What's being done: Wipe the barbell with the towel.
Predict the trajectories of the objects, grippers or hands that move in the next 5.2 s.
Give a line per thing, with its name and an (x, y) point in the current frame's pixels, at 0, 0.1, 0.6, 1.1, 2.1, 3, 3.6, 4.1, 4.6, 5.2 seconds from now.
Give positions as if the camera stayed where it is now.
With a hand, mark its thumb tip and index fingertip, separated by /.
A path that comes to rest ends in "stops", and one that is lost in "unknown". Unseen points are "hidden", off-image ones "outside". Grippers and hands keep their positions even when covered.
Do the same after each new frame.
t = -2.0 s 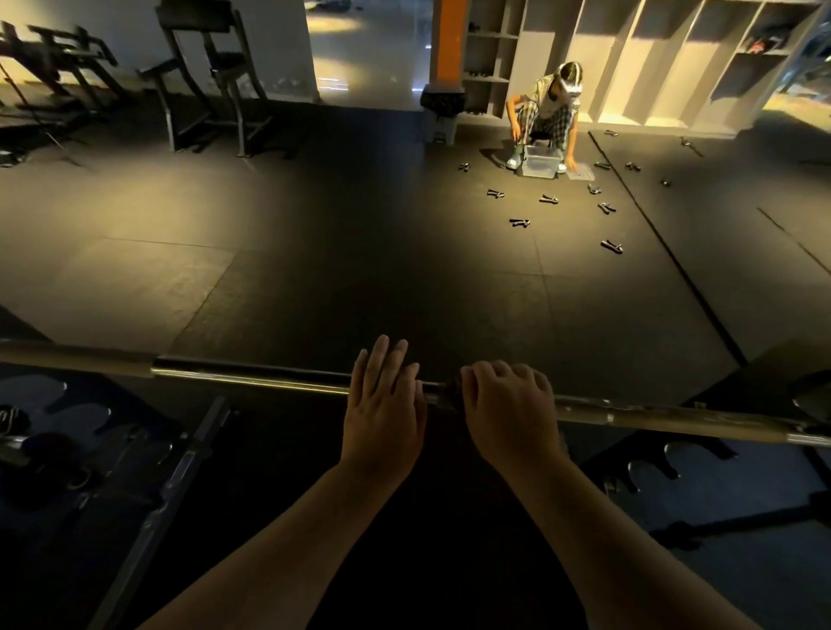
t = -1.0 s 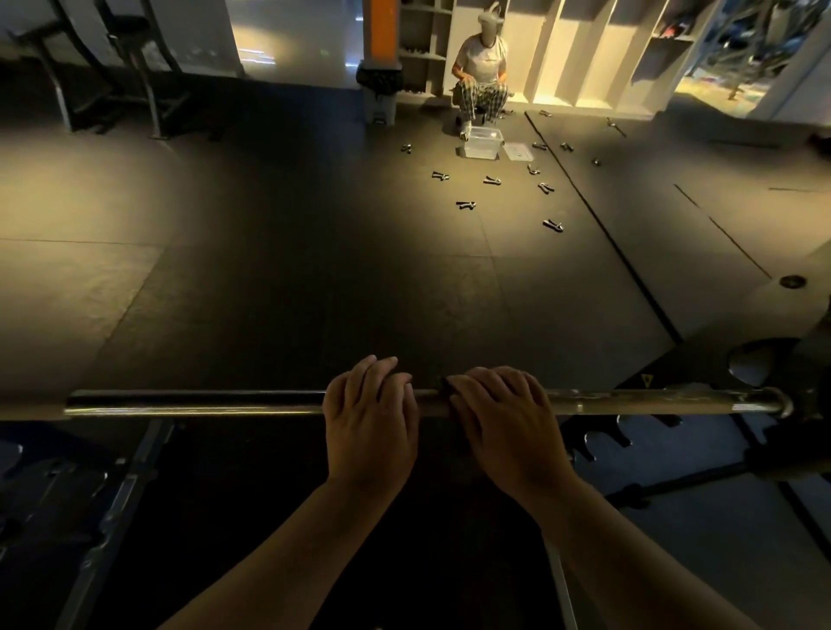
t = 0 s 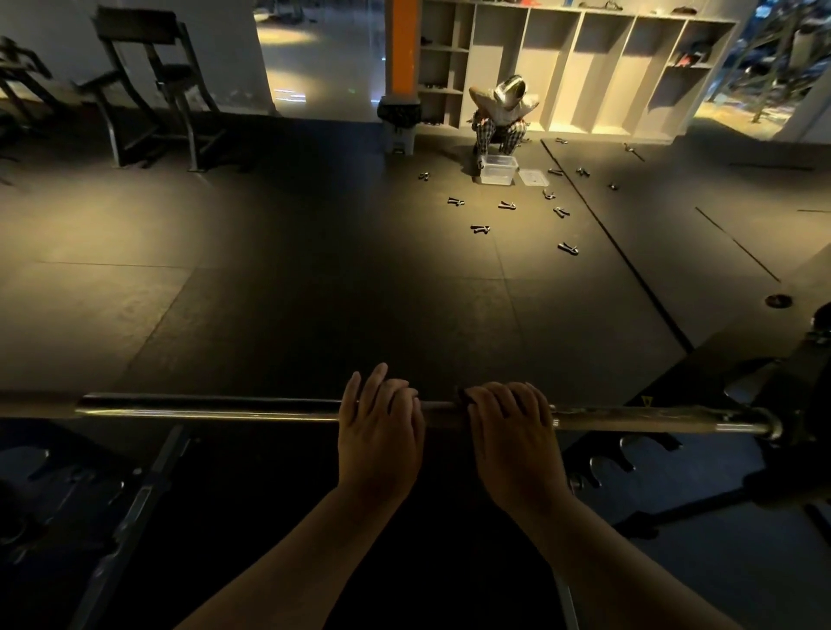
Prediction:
small dark towel: (464, 403) (452, 403) (520, 385) (457, 412) (500, 410) (564, 388) (521, 409) (527, 405) (583, 387) (599, 392)
left hand: (410, 401)/(408, 402) (416, 404)/(412, 404) (435, 415)/(425, 407) (430, 406)/(423, 401) (443, 408)/(434, 399) (464, 413)/(452, 402) (459, 411)/(451, 397) (470, 414)/(462, 400) (483, 450)/(468, 409) (475, 438)/(469, 409)
right hand: (475, 423)/(476, 401) (454, 436)/(457, 404) (462, 445)/(460, 406) (464, 442)/(463, 403) (508, 427)/(502, 403) (503, 420)/(503, 404) (534, 424)/(528, 401) (535, 416)/(538, 393) (523, 435)/(522, 402) (534, 432)/(540, 404)

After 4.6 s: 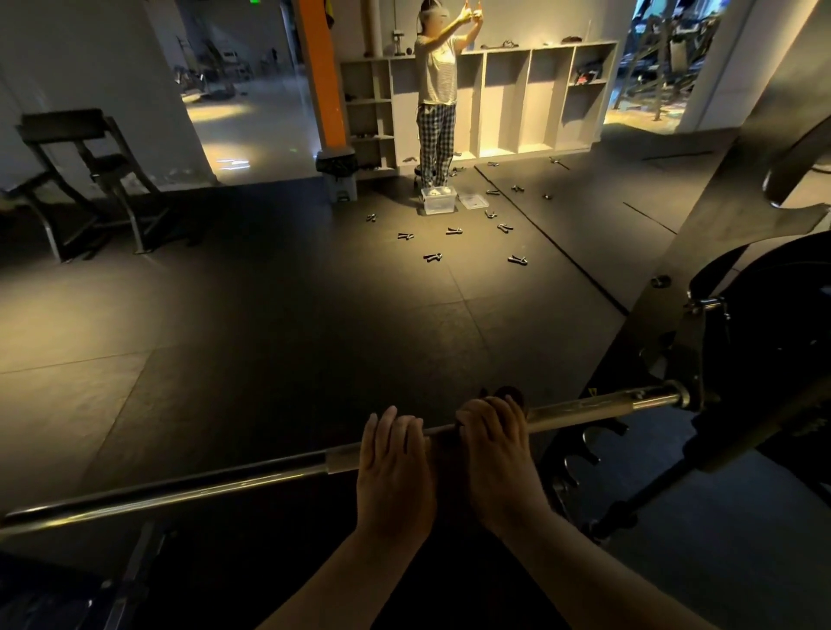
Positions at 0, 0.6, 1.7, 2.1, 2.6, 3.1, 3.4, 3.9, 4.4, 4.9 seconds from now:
small dark towel: (506, 395) (524, 396) (500, 419) (515, 419) (503, 419) (486, 415) (496, 417) (497, 422) (519, 420) (531, 416)
left hand: (431, 476)/(411, 438) (421, 466)/(411, 438) (421, 446)/(416, 427) (419, 448)/(414, 429) (442, 440)/(437, 423) (444, 459)/(436, 431) (444, 452)/(437, 428) (444, 447)/(436, 422) (453, 447)/(446, 420) (452, 453)/(450, 421)
right hand: (461, 453)/(456, 421) (473, 448)/(475, 419) (506, 427)/(503, 408) (520, 418)/(513, 409) (512, 415)/(509, 404) (486, 435)/(480, 412) (499, 426)/(495, 407) (506, 428)/(496, 409) (529, 421)/(520, 401) (535, 420)/(532, 398)

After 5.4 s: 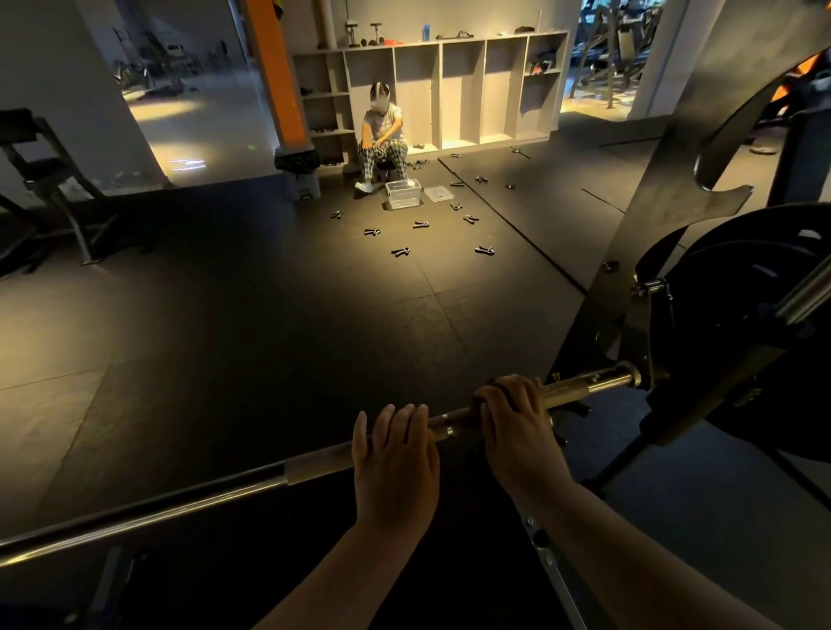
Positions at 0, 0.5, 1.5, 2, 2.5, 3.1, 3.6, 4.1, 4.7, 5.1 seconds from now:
small dark towel: (476, 412) (492, 407) (519, 394) (505, 402) (526, 396) (507, 402) (507, 400) (489, 408) (519, 395) (500, 402)
left hand: (428, 446)/(421, 417) (432, 448)/(425, 416) (442, 434)/(439, 409) (452, 435)/(447, 410) (438, 439)/(433, 408) (439, 437)/(435, 403) (421, 451)/(417, 411) (418, 453)/(413, 413) (410, 451)/(404, 414) (406, 451)/(399, 414)
right hand: (483, 415)/(475, 398) (503, 415)/(493, 392) (524, 398)/(517, 383) (515, 405)/(503, 387) (539, 392)/(526, 380) (518, 401)/(504, 389) (519, 396)/(507, 388) (498, 411)/(485, 400) (527, 398)/(516, 386) (504, 402)/(493, 395)

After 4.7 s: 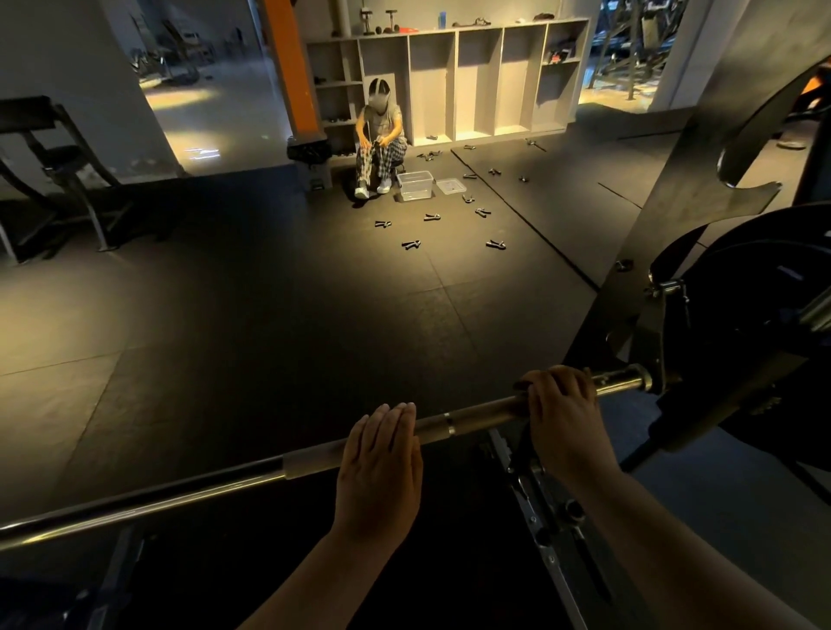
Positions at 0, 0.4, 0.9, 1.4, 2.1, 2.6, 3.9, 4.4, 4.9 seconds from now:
small dark towel: (523, 396) (503, 402) (471, 411) (484, 406) (463, 411) (463, 412) (478, 410) (512, 401) (509, 402)
left hand: (410, 449)/(405, 412) (406, 449)/(400, 412) (398, 450)/(392, 414) (398, 446)/(392, 412) (395, 450)/(393, 421) (373, 454)/(371, 426) (378, 453)/(372, 426) (397, 449)/(390, 423) (404, 449)/(395, 423)
right hand: (531, 399)/(521, 386) (507, 403)/(497, 395) (481, 414)/(472, 401) (499, 399)/(494, 385) (480, 412)/(471, 393) (470, 413)/(462, 397) (487, 406)/(482, 399) (522, 392)/(513, 388) (518, 402)/(506, 394)

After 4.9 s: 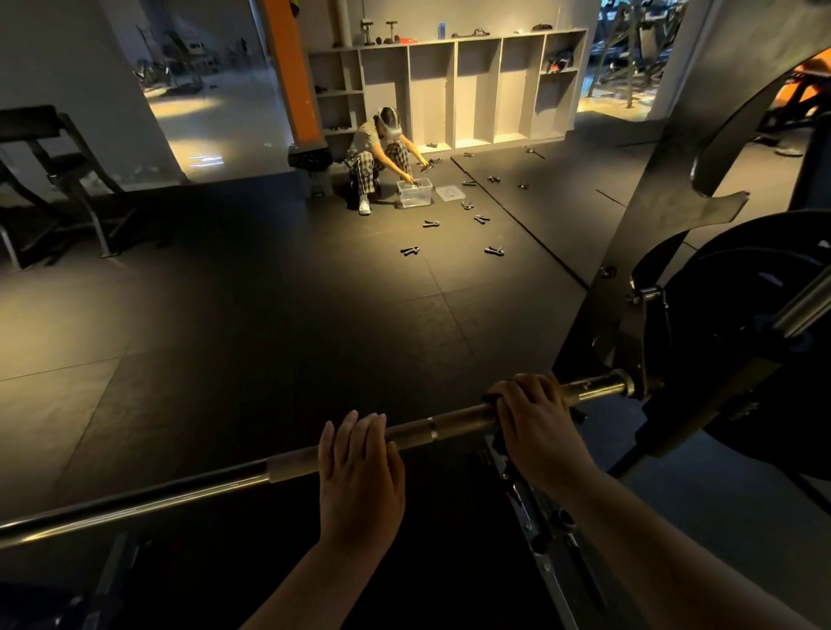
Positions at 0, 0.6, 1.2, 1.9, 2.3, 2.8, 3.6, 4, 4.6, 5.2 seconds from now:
small dark towel: (492, 407) (490, 403) (439, 416) (418, 421) (393, 426) (387, 430) (335, 441) (281, 460) (280, 457) (268, 456)
left hand: (387, 453)/(379, 427) (382, 456)/(379, 422) (370, 460)/(370, 425) (337, 457)/(331, 434) (321, 459)/(316, 438) (294, 467)/(290, 445) (251, 483)/(255, 454) (248, 493)/(246, 456) (238, 500)/(243, 458) (250, 498)/(246, 462)
right hand: (501, 407)/(489, 399) (498, 402)/(492, 397) (451, 416)/(441, 406) (426, 421)/(422, 410) (400, 426)/(397, 417) (396, 422)/(392, 414) (343, 432)/(346, 424) (287, 461)/(292, 440) (282, 444)/(293, 437) (270, 445)/(282, 442)

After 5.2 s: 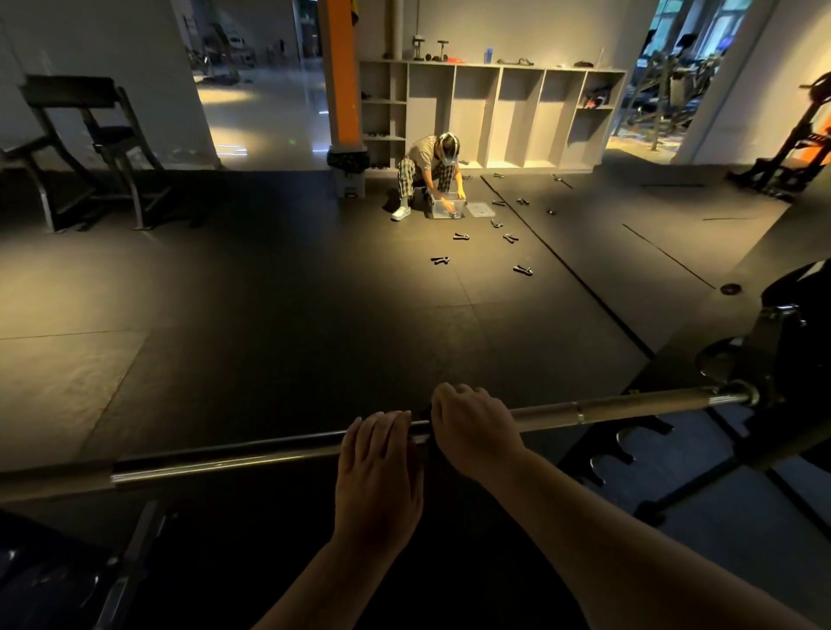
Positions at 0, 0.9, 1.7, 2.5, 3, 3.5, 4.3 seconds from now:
small dark towel: (426, 420) (478, 419) (537, 405) (573, 396) (590, 394) (594, 398) (609, 398)
left hand: (412, 456)/(403, 422) (453, 433)/(438, 421) (501, 422)/(485, 417) (526, 438)/(518, 423) (571, 408)/(546, 387) (566, 439)/(546, 425) (578, 433)/(564, 410)
right hand: (431, 409)/(436, 409) (497, 411)/(486, 402) (557, 406)/(546, 396) (576, 399)/(566, 392) (595, 396)/(582, 378) (602, 424)/(594, 387) (620, 406)/(607, 381)

